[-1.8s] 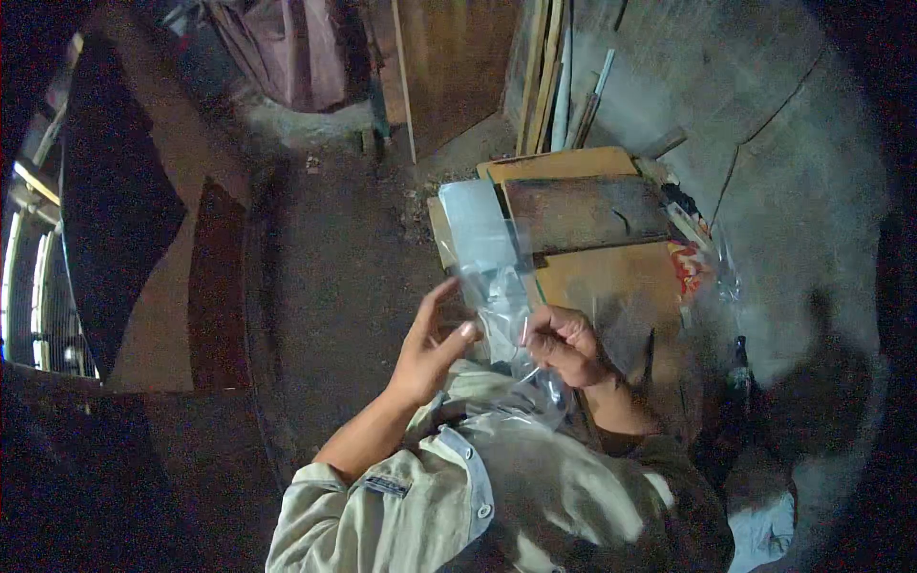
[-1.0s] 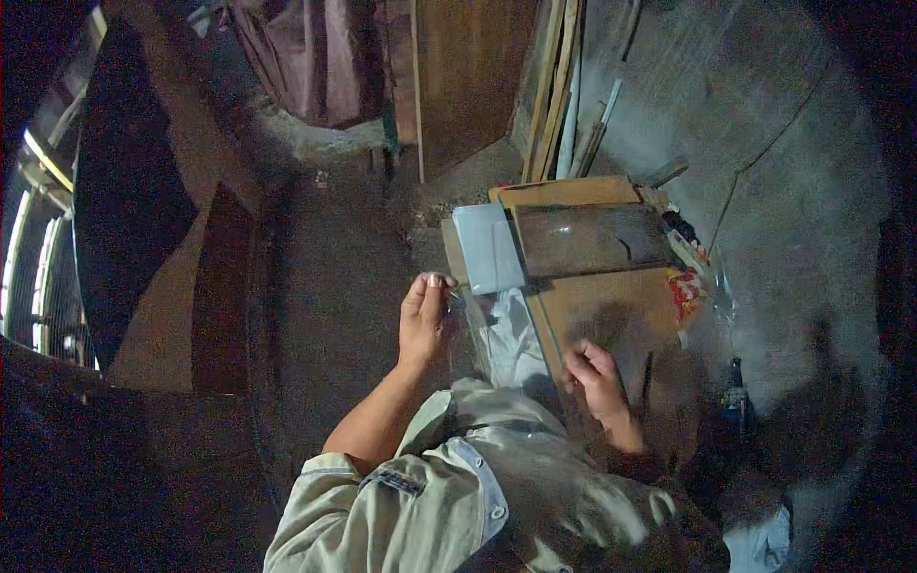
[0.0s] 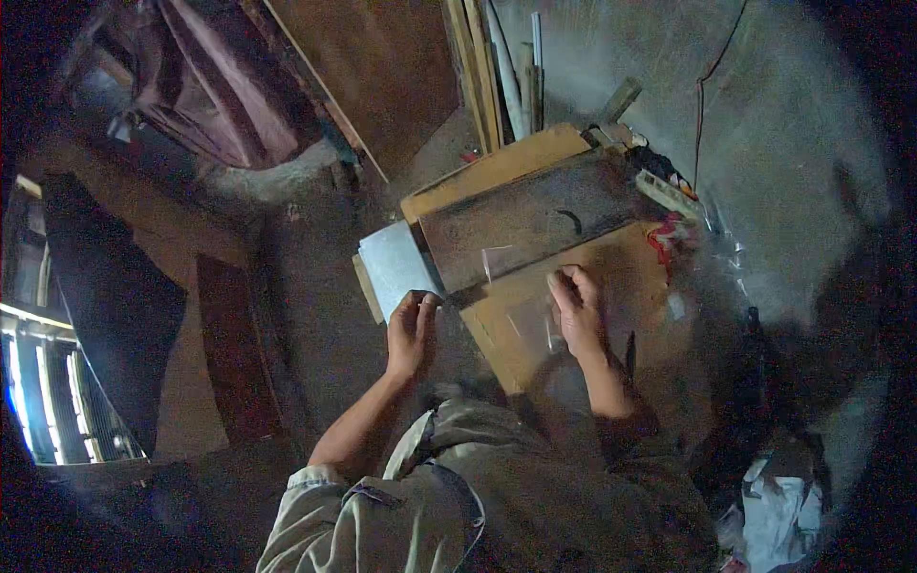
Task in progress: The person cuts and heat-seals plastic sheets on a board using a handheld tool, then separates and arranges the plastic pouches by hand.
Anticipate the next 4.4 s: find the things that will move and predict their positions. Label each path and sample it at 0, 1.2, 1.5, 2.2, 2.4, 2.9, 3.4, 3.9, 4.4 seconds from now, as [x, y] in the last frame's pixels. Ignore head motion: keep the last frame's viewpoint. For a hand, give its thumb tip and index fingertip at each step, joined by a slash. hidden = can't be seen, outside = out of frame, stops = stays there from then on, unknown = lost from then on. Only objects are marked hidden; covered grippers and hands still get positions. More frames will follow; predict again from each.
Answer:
large clear plastic sheet: [499, 308] [494, 241] [491, 236] [490, 243] [490, 241] [484, 237] [498, 244] stops
left hand: [430, 295]/[439, 305] [484, 275]/[468, 224] [484, 273]/[462, 220] [488, 294]/[473, 252] [493, 284]/[474, 245] [492, 286]/[479, 250] [498, 298]/[478, 256] unknown
right hand: [554, 276]/[553, 281] [505, 194]/[505, 176] [499, 246]/[494, 219] [504, 259]/[498, 232] [502, 251]/[497, 225] [480, 218]/[473, 196] [507, 274]/[505, 246] [519, 280]/[518, 247] [528, 278]/[529, 249]

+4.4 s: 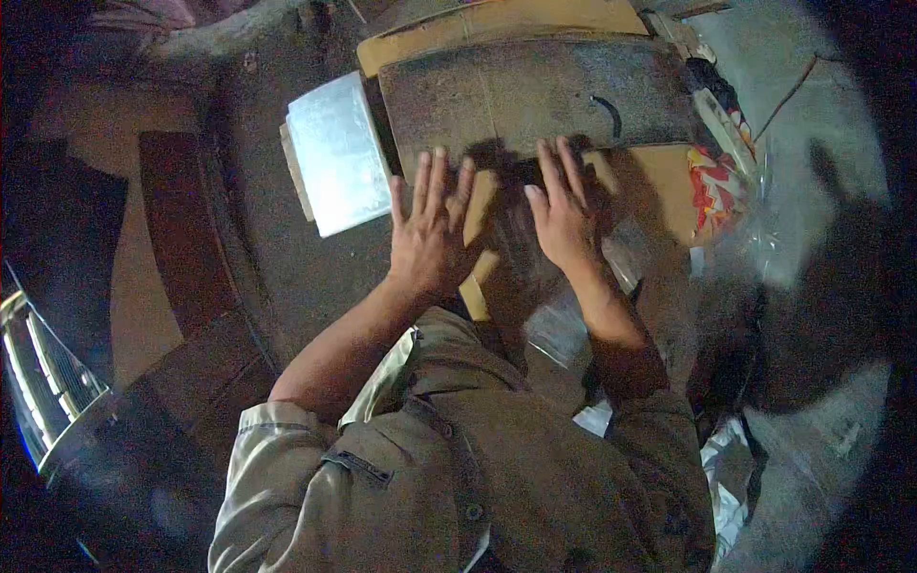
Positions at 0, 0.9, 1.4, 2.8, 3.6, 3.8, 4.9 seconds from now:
small clear plastic piece: hidden [519, 226] [524, 225] [520, 237] [527, 196] [522, 191] [513, 171]
left hand: [489, 234]/[471, 163] [481, 313]/[482, 278] [485, 310]/[487, 276] [505, 221]/[508, 223] [536, 254]/[514, 194] [545, 239]/[514, 184] [545, 225]/[515, 167]
right hand: [531, 186]/[544, 145] [533, 243]/[553, 232] [534, 233]/[543, 230] [526, 247]/[524, 243] [528, 196]/[528, 182] [533, 206]/[539, 189] [546, 181]/[547, 142]

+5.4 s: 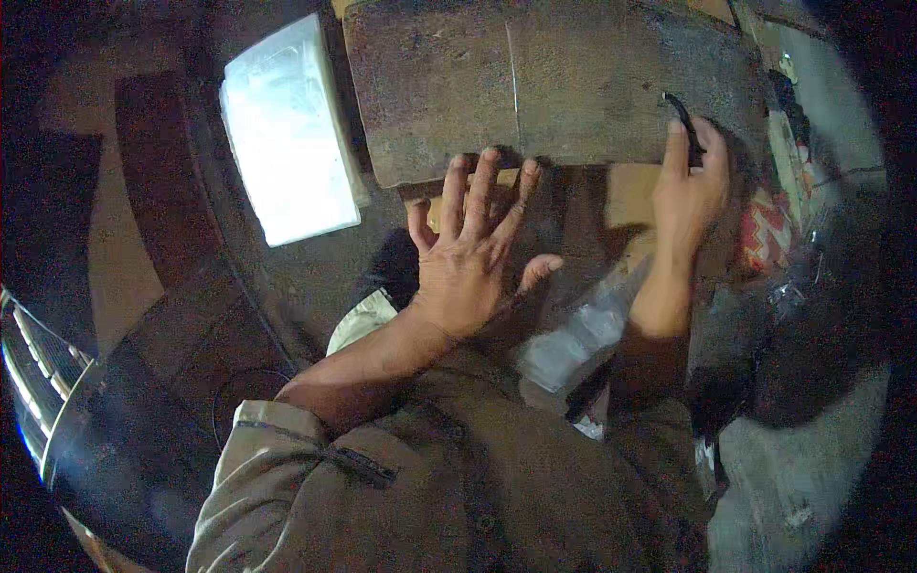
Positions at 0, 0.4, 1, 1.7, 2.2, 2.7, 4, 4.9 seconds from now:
large clear plastic sheet: [516, 110] [516, 110] [516, 110] [516, 110] [516, 110] [522, 150] [483, 477] [487, 488]
curved black handheld tool: [685, 123] [643, 127] [547, 148] [692, 119] [687, 125] stops
left hand: [555, 261]/[532, 174] [553, 260]/[530, 174] [554, 263]/[531, 173] [548, 252]/[527, 179] [506, 331]/[488, 273] [448, 229]/[461, 209] [334, 494]/[351, 507] outside/[304, 566]
right hand: [677, 122]/[695, 120] [647, 146]/[657, 136] [562, 164]/[566, 154] [689, 127]/[700, 124] [587, 196]/[588, 190] [531, 229]/[539, 217] [622, 501]/[608, 486] [650, 484]/[664, 467]

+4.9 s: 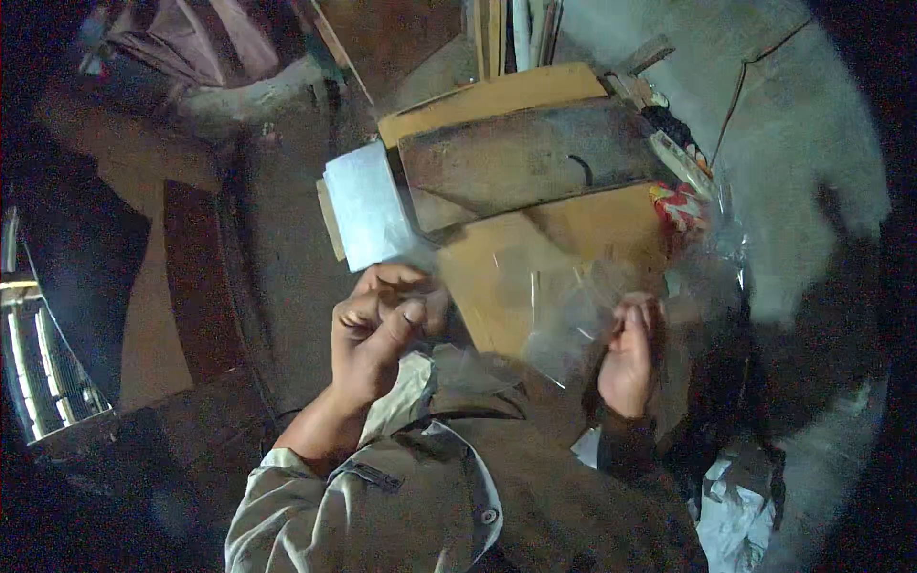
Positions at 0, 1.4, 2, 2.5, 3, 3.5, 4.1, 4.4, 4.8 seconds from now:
large clear plastic sheet: [516, 294] [486, 189] stops
left hand: [416, 300]/[409, 334] [443, 228]/[429, 188] [471, 224]/[445, 177] [475, 233]/[448, 182] unknown
right hand: [631, 314]/[631, 299] [518, 162]/[526, 169] [495, 177]/[499, 147] [503, 185]/[503, 156] [501, 186]/[502, 155] [523, 277]/[539, 268] [519, 269]/[528, 268] [528, 262]/[535, 260] [529, 277]/[534, 273]

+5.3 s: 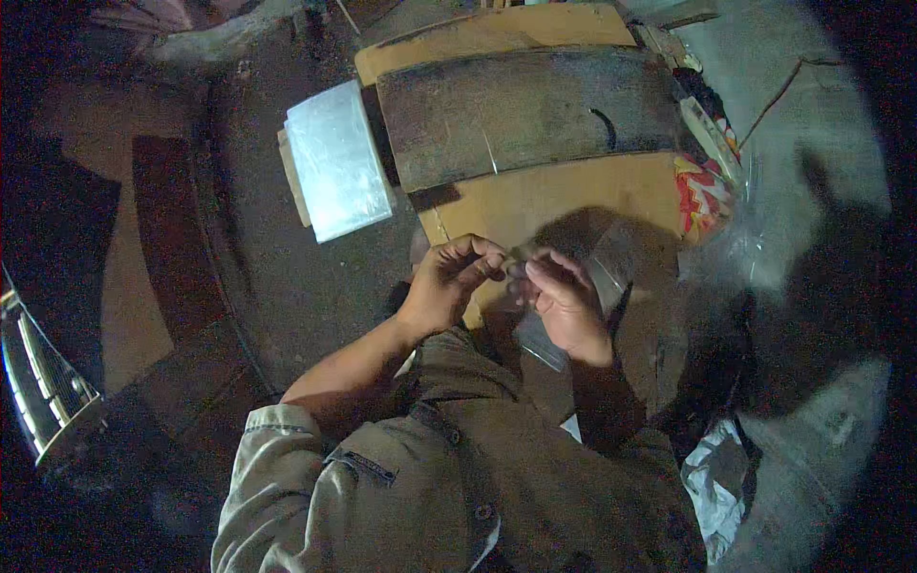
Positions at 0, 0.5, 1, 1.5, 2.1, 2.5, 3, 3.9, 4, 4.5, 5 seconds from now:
small clear plastic piece: [513, 269] [503, 267] [498, 262] [496, 268] [502, 273] [496, 253] [500, 247] [519, 216] [515, 199] [508, 181] [506, 181]
left hand: [497, 259]/[503, 258] [484, 257]/[489, 259] [476, 257]/[481, 260] [478, 259]/[483, 266] [471, 247]/[479, 254] [448, 246]/[460, 253] [485, 225]/[491, 231] [527, 248]/[506, 201] [538, 240]/[512, 184] [538, 233]/[509, 176] [539, 232]/[508, 174]
right hand: [536, 263]/[527, 258] [521, 264]/[521, 269] [511, 266]/[512, 262] [508, 265]/[507, 261] [510, 259]/[517, 263] [521, 246]/[526, 237] [515, 241]/[515, 234] [528, 220]/[525, 203] [528, 227]/[528, 208] [527, 205]/[528, 197] [605, 134]/[621, 129]

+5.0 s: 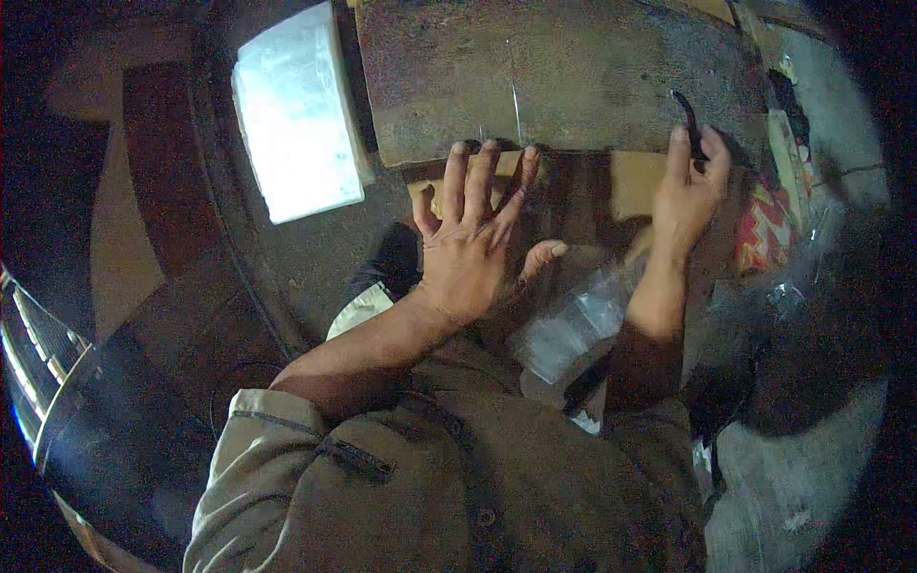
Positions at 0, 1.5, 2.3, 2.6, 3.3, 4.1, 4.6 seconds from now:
large clear plastic sheet: [516, 97] [516, 97] [516, 97] [516, 97] [505, 107] [524, 181] [494, 372]
curved black handheld tool: [689, 117] [563, 138] [679, 70] [685, 32] [687, 19] [716, 44] [716, 44]
left hand: [559, 249]/[533, 158] [556, 252]/[532, 162] [544, 262]/[527, 181] [514, 267]/[485, 200] [440, 139]/[468, 175] [463, 263]/[493, 281] [317, 377]/[423, 363]
right hand: [681, 128]/[701, 126] [579, 155]/[586, 147] [677, 85]/[686, 88] [680, 48]/[690, 52] [676, 29]/[690, 41] [582, 185]/[556, 187] [605, 413]/[605, 393]

